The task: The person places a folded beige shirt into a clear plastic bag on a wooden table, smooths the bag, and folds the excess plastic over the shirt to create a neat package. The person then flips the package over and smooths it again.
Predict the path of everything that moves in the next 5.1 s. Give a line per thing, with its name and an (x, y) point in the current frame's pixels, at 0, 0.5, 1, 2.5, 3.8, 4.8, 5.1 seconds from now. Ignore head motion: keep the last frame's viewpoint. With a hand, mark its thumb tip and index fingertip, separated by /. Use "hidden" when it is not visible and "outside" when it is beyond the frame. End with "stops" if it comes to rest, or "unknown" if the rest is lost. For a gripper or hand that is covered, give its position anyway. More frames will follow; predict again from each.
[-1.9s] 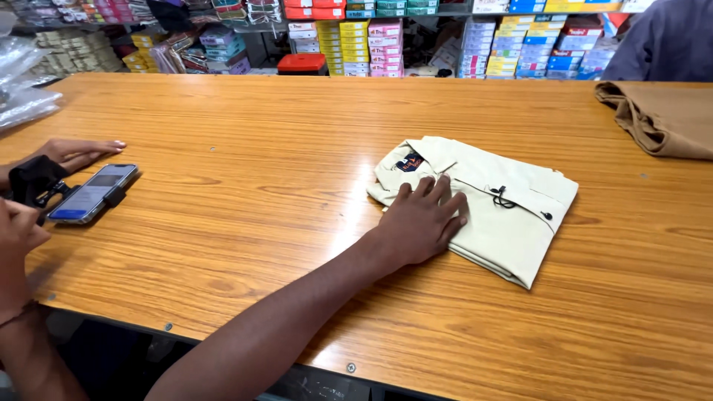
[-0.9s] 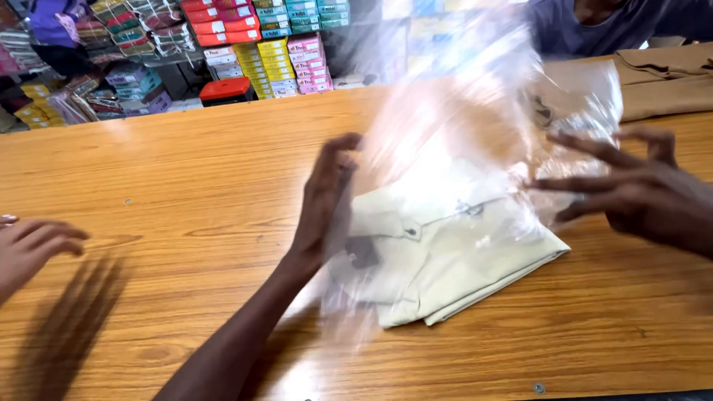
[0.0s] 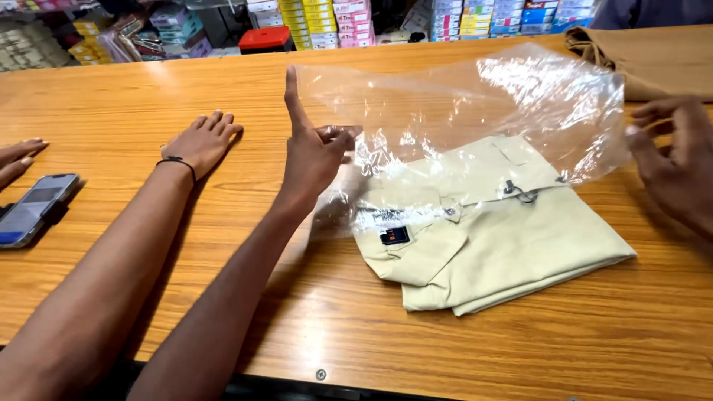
folded beige shirt: (490, 226) (464, 223) (488, 219) (569, 233) (519, 269) (526, 265) (503, 294)
clear plastic bag: (457, 128) (351, 128) (373, 112) (317, 101) (329, 95) (306, 130) (316, 135)
left hand: (348, 130)/(288, 73) (258, 109)/(259, 94) (334, 161)/(332, 131) (351, 148)/(342, 150) (370, 146)/(369, 122) (368, 181)/(358, 142) (374, 202)/(355, 130)
right hand: (623, 134)/(637, 117) (529, 223)/(530, 196) (553, 191)/(572, 154) (592, 173)/(581, 129) (570, 188)/(594, 164) (574, 179)/(598, 136) (544, 206)/(548, 155)

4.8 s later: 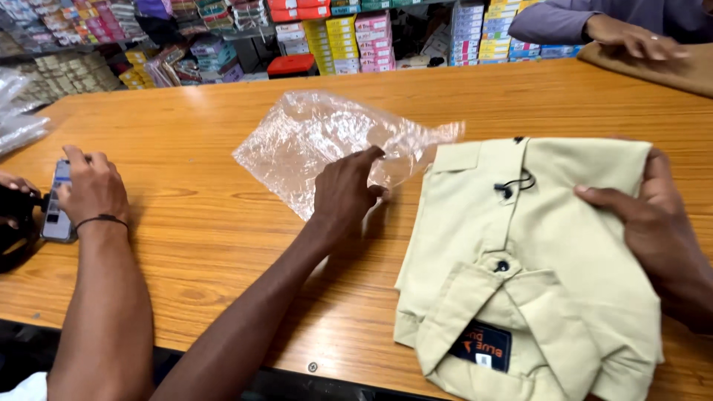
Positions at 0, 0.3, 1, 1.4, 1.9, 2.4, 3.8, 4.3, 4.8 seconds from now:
folded beige shirt: (529, 262) (514, 288) (508, 271) (487, 278) (525, 288) (489, 296) (481, 224) (470, 209) (473, 195)
clear plastic bag: (334, 145) (343, 149) (383, 132) (372, 134) (413, 116) (412, 124) (430, 135) (446, 137) (447, 135)
left hand: (388, 191)/(380, 156) (393, 211)/(377, 145) (420, 181)/(425, 162) (434, 179)/(435, 166) (433, 173)/(436, 162) (442, 187)/(449, 171) (443, 205)/(464, 189) (446, 211)/(469, 184) (468, 214)/(484, 183)
right hand: (580, 190)/(603, 151) (553, 215)/(557, 169) (562, 192)/(552, 181) (555, 193)/(527, 199) (564, 192)/(547, 206) (521, 233)/(532, 191) (545, 217)/(545, 189) (537, 231)/(532, 183) (541, 205)/(546, 168)

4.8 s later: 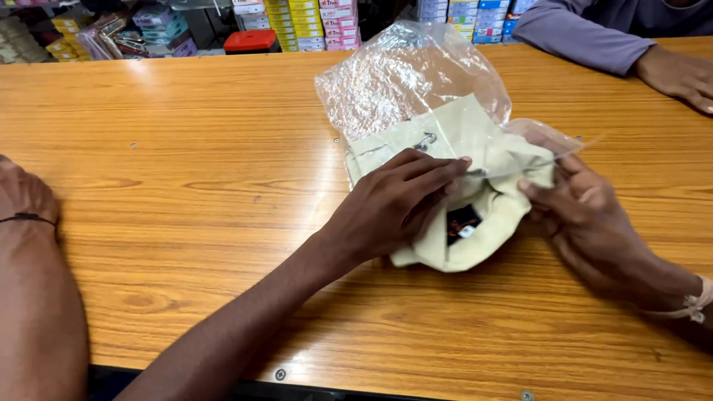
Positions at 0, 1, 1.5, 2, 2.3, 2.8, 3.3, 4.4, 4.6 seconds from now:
folded beige shirt: (451, 178) (438, 175) (429, 178) (415, 166) (419, 153) (409, 107) (431, 141) (425, 161) (436, 168)
clear plastic bag: (429, 111) (434, 135) (418, 142) (422, 143) (422, 148) (426, 135) (448, 165) (444, 195) (479, 193)
left hand: (449, 198)/(467, 165) (531, 307)/(509, 225) (514, 295)/(488, 222) (511, 306)/(467, 224) (514, 305)/(461, 212) (517, 297)/(462, 209) (533, 268)/(517, 234) (448, 228)/(452, 189) (424, 186)/(422, 154)
right hand: (520, 189)/(524, 150) (528, 189)/(533, 120) (487, 221)/(491, 162) (457, 218)/(446, 179) (449, 196)/(453, 182) (436, 169)/(425, 142) (506, 244)/(493, 216) (508, 249)/(488, 208) (583, 196)/(559, 187)

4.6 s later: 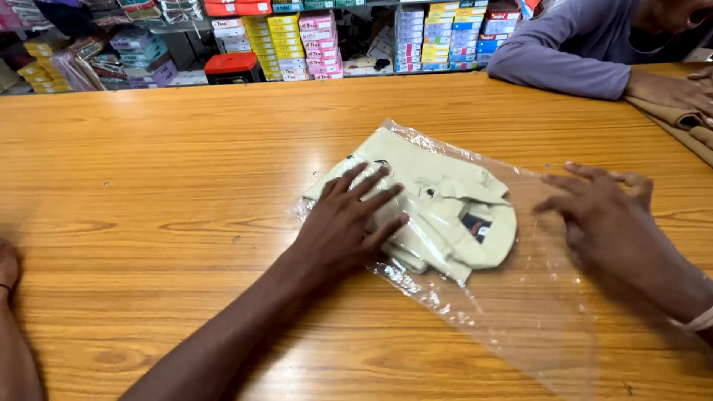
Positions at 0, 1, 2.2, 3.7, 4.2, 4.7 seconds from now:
folded beige shirt: (414, 204) (430, 240) (432, 247) (436, 255) (444, 249) (453, 258)
clear plastic bag: (457, 228) (461, 222) (433, 226) (436, 229) (437, 225) (440, 239)
left hand: (403, 224)/(400, 189) (404, 226)/(408, 200) (425, 251)/(422, 205) (427, 256)/(424, 208) (453, 270)/(429, 212) (437, 264)/(427, 214)
right hand: (557, 226)/(534, 217) (494, 263)/(482, 214) (491, 275)/(460, 224) (497, 284)/(467, 232) (486, 283)/(458, 238) (502, 254)/(476, 219)

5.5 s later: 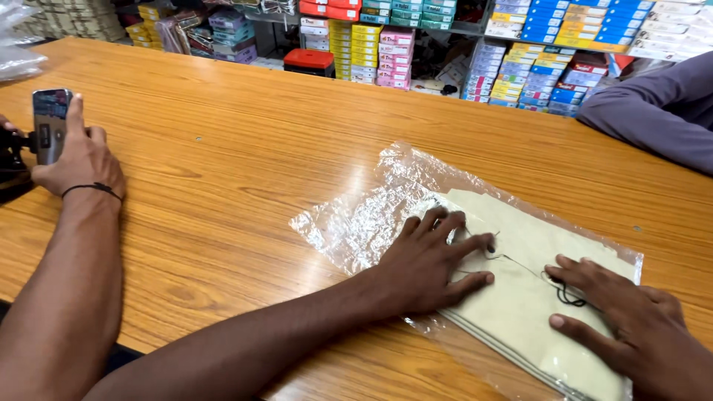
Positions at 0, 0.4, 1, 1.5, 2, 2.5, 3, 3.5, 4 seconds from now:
folded beige shirt: (524, 284) (529, 277) (543, 291) (541, 279) (525, 283) (533, 284) stops
clear plastic bag: (485, 265) (487, 283) (508, 312) (518, 301) (522, 302) (532, 306) (535, 304) stops
left hand: (488, 281)/(481, 239) (498, 299)/(493, 258) (508, 313)/(497, 302) (502, 327)/(524, 270) (509, 338)/(537, 280) (507, 324)/(527, 276) (491, 295)/(510, 263) (491, 294)/(503, 270) (500, 357)/(539, 321)
right hand: (561, 327)/(544, 272) (605, 284)/(601, 250) (594, 286)/(607, 252) (557, 320)/(544, 255) (558, 319)/(545, 246) (570, 302)/(560, 249) (573, 303)/(565, 251) (562, 305)/(556, 261) (572, 312)/(561, 276)

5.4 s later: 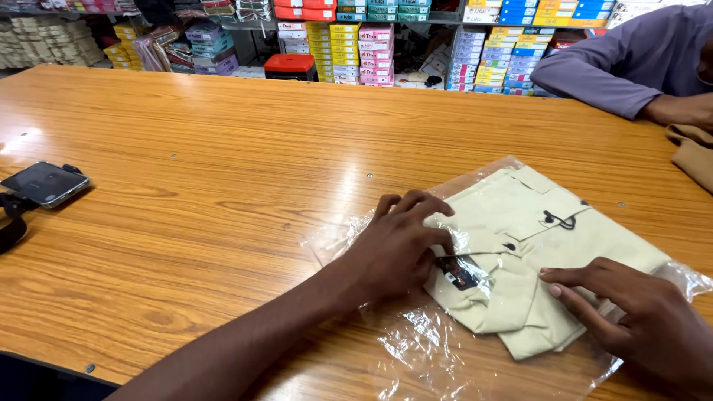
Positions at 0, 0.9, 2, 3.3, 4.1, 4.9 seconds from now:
folded beige shirt: (529, 254) (530, 259) (505, 306) (501, 301) (518, 337) (518, 331)
clear plastic bag: (501, 276) (498, 252) (505, 283) (502, 278) (518, 300) (519, 288)
left hand: (427, 266)/(445, 258) (464, 283)/(466, 242) (446, 266)/(444, 249) (487, 314)/(473, 257) (419, 200)/(404, 192) (409, 206)/(403, 206)
right hand: (559, 300)/(550, 281) (565, 275)/(570, 264) (574, 273)/(573, 270) (554, 284)/(543, 239) (616, 240)/(629, 219) (623, 239)/(623, 225)

